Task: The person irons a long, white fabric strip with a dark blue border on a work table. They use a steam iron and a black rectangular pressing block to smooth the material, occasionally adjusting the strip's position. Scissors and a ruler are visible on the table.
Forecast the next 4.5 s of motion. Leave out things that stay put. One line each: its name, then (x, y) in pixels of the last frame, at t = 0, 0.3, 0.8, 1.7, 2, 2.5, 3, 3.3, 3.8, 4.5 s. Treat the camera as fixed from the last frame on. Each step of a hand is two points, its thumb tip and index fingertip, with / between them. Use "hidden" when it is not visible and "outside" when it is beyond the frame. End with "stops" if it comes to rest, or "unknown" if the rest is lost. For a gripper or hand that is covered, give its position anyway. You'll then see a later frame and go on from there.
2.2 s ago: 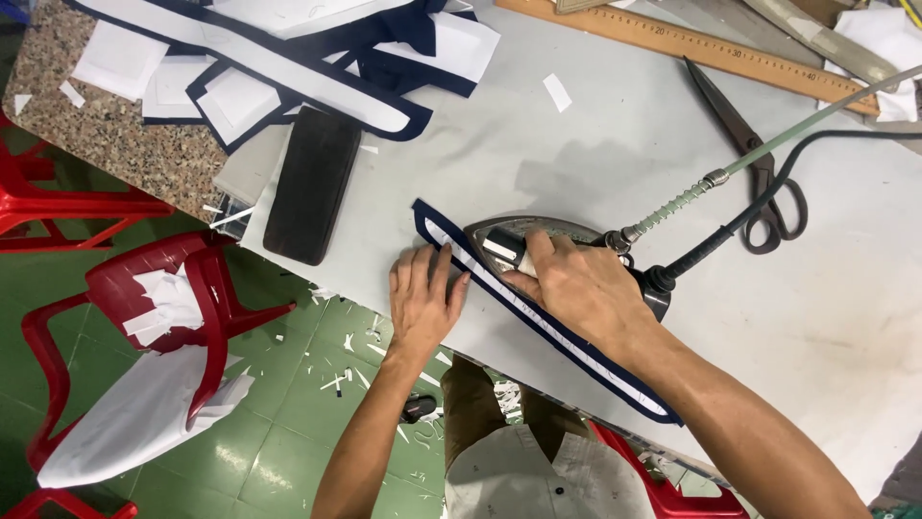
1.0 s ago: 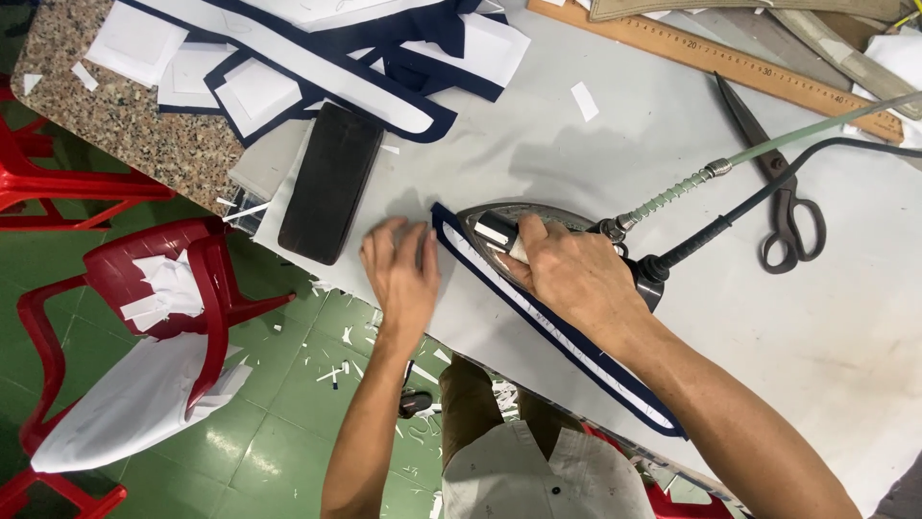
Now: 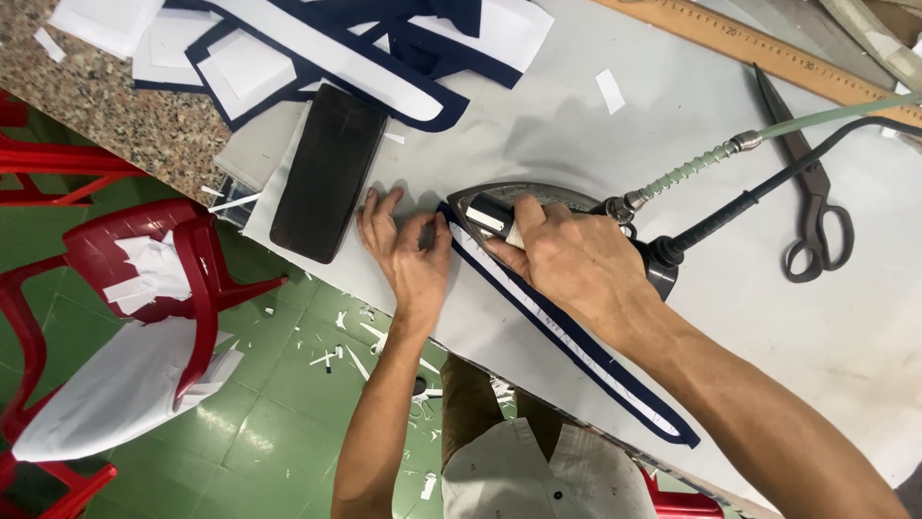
steam iron: (559, 235) (545, 221) (539, 213) (546, 226) stops
black rectangular pressing block: (329, 172) (329, 172) (334, 155) (355, 321) (405, 315) (398, 314) (398, 313) (399, 314) (399, 314) (356, 236)
left hand: (437, 214)/(434, 220) (435, 219)/(429, 225) (356, 189)/(314, 154) (328, 362)/(376, 295) (368, 342)/(431, 293) (369, 338)/(419, 291) (369, 337)/(419, 292) (370, 337)/(420, 294) (372, 337)/(421, 293) (375, 255)/(340, 210)
right hand: (497, 246)/(528, 213) (488, 237)/(514, 202) (472, 239)/(503, 203) (474, 242)/(505, 211) (474, 243)/(500, 209) (472, 253)/(501, 211) (472, 253)/(500, 208) (472, 254)/(501, 211) (473, 255)/(500, 208) (479, 251)/(506, 219)

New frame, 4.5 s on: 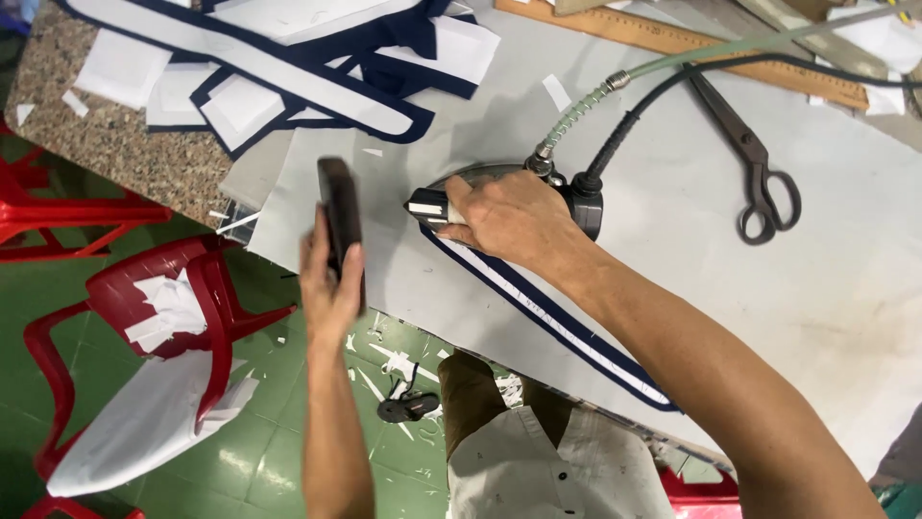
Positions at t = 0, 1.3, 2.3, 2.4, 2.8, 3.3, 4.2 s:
steam iron: (504, 205) (707, 343) (787, 435) (788, 435) (774, 428) (774, 429) (739, 401)
black rectangular pressing block: (341, 231) (490, 237) (564, 296) (552, 287) (509, 260) (494, 236) (494, 236)
left hand: (358, 246)/(325, 209) (473, 269)/(510, 221) (540, 318)/(579, 275) (529, 311)/(568, 267) (491, 288)/(518, 233) (518, 283)/(518, 265) (525, 296)/(541, 267)
right hand: (447, 231)/(468, 201) (599, 331)/(625, 315) (678, 403)/(705, 386) (679, 402)/(707, 387) (667, 391)/(695, 374) (666, 394)/(693, 371) (639, 381)/(664, 364)

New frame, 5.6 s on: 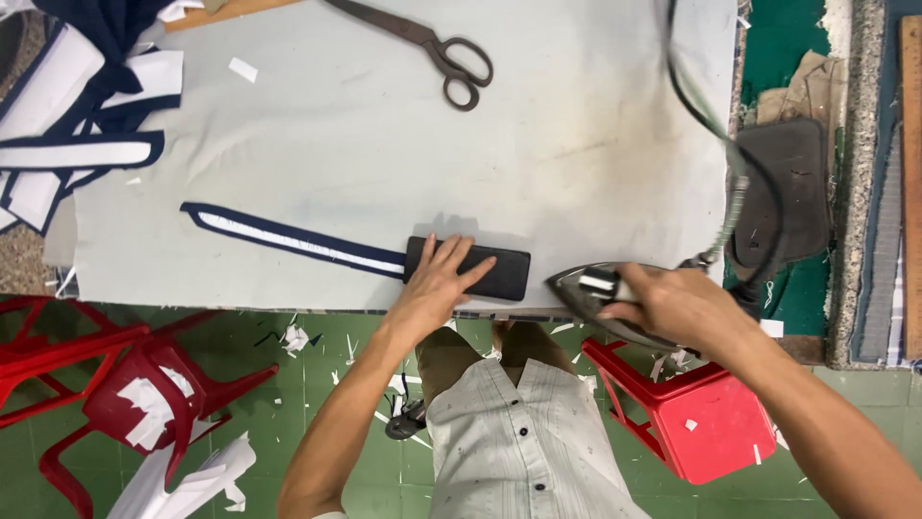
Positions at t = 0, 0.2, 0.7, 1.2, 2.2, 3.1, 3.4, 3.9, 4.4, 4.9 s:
steam iron: (648, 304) (659, 277) (542, 206) (488, 203) (488, 203) (560, 211) (602, 210) (621, 202) stops
black rectangular pressing block: (467, 268) (468, 224) (432, 129) stops
white fabric strip with navy border: (331, 252) (331, 252) (340, 256) (292, 271) (189, 205) stops
white fabric strip with navy border: (43, 154) (43, 154) (43, 154) (43, 154) (60, 215) (334, 259) (333, 256) (362, 260) stops
left hand: (466, 300)/(493, 263) (469, 258)/(490, 215) (333, 248)/(318, 211) (276, 284)/(263, 274) (68, 226)/(125, 207) (329, 277)/(304, 264) (501, 288)/(466, 259) (526, 292)/(495, 263) (485, 271)/(493, 245) (487, 281)/(499, 260)
right hand: (607, 318)/(621, 282) (614, 292)/(632, 254) (487, 227)/(497, 184) (294, 281)/(292, 253) (170, 242)/(187, 244) (544, 217)/(549, 190) (595, 219)/(598, 189) (527, 265)/(519, 248) (511, 288)/(498, 263) (605, 207)/(622, 157)

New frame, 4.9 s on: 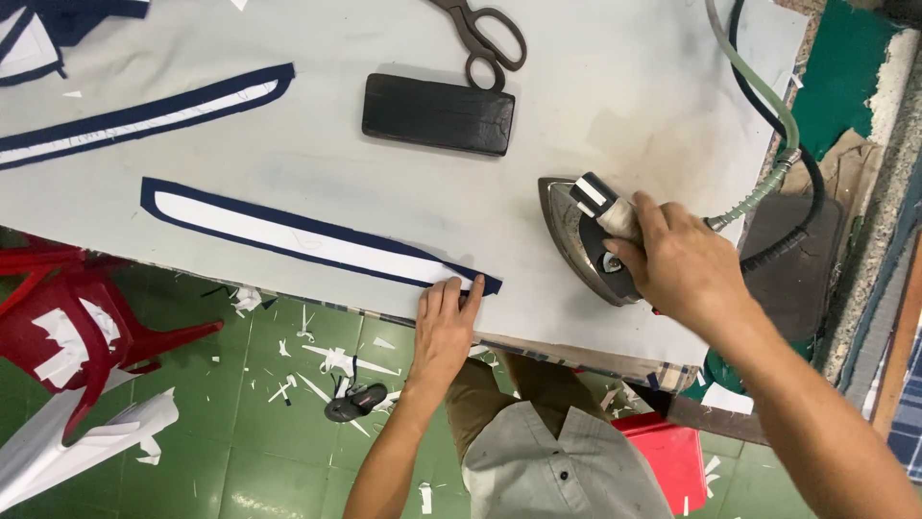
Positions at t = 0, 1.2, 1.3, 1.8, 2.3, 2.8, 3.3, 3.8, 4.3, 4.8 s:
steam iron: (630, 245) (571, 278) (572, 279) (568, 277) (537, 257) (532, 260) (491, 242) (484, 244) (462, 240) (470, 238)
left hand: (463, 298)/(482, 278) (465, 303)/(482, 287) (466, 302)/(479, 287) (440, 282)/(452, 262) (440, 298)/(448, 280) (409, 276)/(416, 251) (414, 291)/(412, 268) (394, 283)/(383, 257) (341, 257)/(328, 235) (407, 159)/(427, 123)
right hand: (612, 249)/(644, 198) (532, 298)/(536, 264) (536, 304)/(537, 268) (529, 292)/(535, 261) (495, 285)/(500, 256) (493, 287)/(495, 257) (441, 275)/(459, 246) (435, 271)/(457, 244) (410, 278)/(432, 250) (412, 275)/(430, 248)

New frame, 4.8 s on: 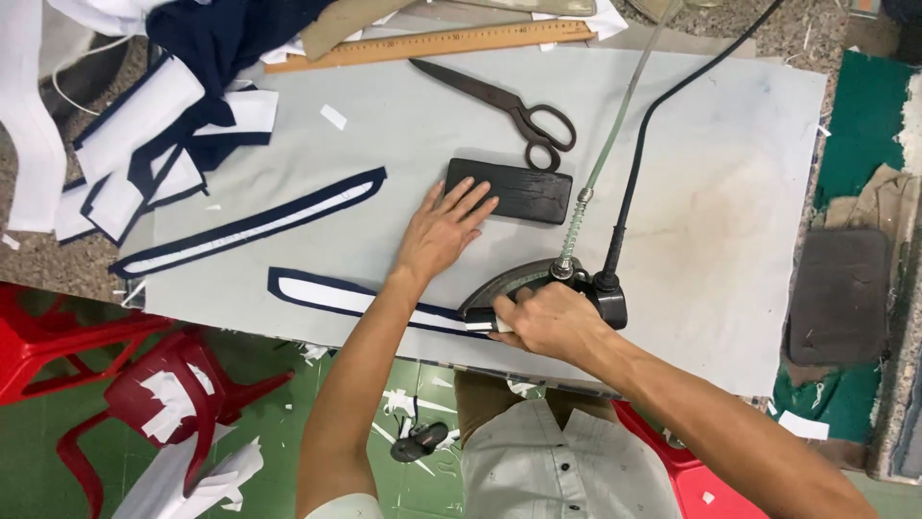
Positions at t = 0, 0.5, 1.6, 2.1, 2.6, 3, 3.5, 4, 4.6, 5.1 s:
steam iron: (545, 300) (539, 310) (507, 300) (506, 300) (504, 299) (465, 288) (457, 288) (429, 288) stops
left hand: (479, 233)/(494, 202) (357, 315)/(350, 302) (434, 335)/(423, 322) (397, 320)/(372, 303) (410, 316)/(409, 295) (419, 330)/(406, 310) (397, 316)/(385, 300) (376, 324)/(349, 307) (365, 319)/(335, 297) (362, 321)/(338, 297)
right hand: (498, 336)/(511, 311) (500, 346)/(497, 312) (482, 323)/(480, 298) (482, 324)/(487, 304) (481, 323)/(486, 302) (440, 309)/(448, 289) (433, 314)/(439, 290) (394, 314)/(413, 288) stops

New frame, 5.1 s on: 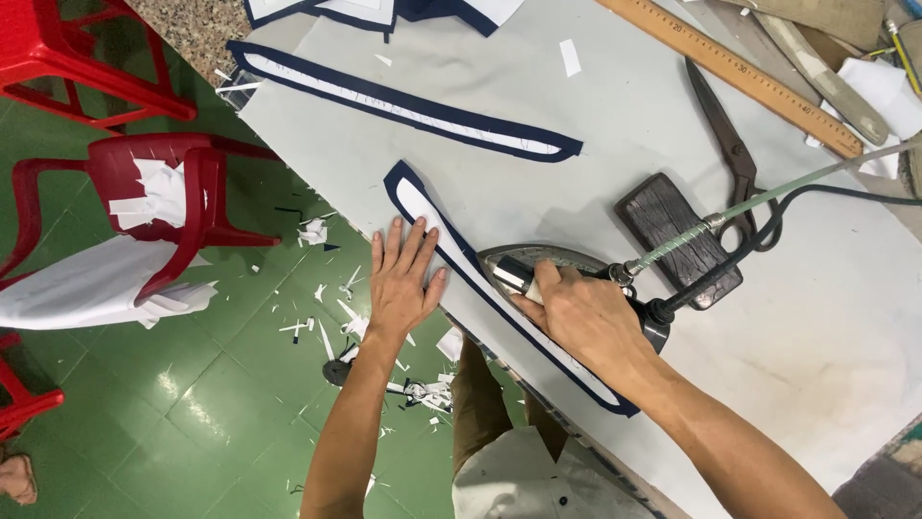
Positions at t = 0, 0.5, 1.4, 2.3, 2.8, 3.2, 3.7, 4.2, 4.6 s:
steam iron: (572, 294) (571, 293) (547, 268) (533, 256) (533, 256) (523, 242) (513, 238) (500, 220) (498, 218)
white fabric strip with navy border: (401, 110) (401, 110) (401, 110) (408, 63) stops
white fabric strip with navy border: (498, 298) (495, 298) (491, 293) (476, 277) (498, 301) (495, 296) (491, 288) stops
left hand: (446, 267)/(438, 230) (470, 280)/(470, 252) (448, 254)/(446, 228) (455, 112)/(452, 72) (426, 226)/(437, 205) (433, 248)/(430, 218) (424, 221)/(425, 196) (424, 234)/(418, 206) (408, 210)/(408, 184)
right hand: (520, 300)/(547, 284) (522, 304)/(545, 280) (504, 274)/(524, 255) (489, 272)/(507, 254) (479, 267)/(505, 250) (474, 246)/(502, 230) (473, 247)/(493, 231) (456, 225)/(476, 210) (454, 222)/(473, 208)

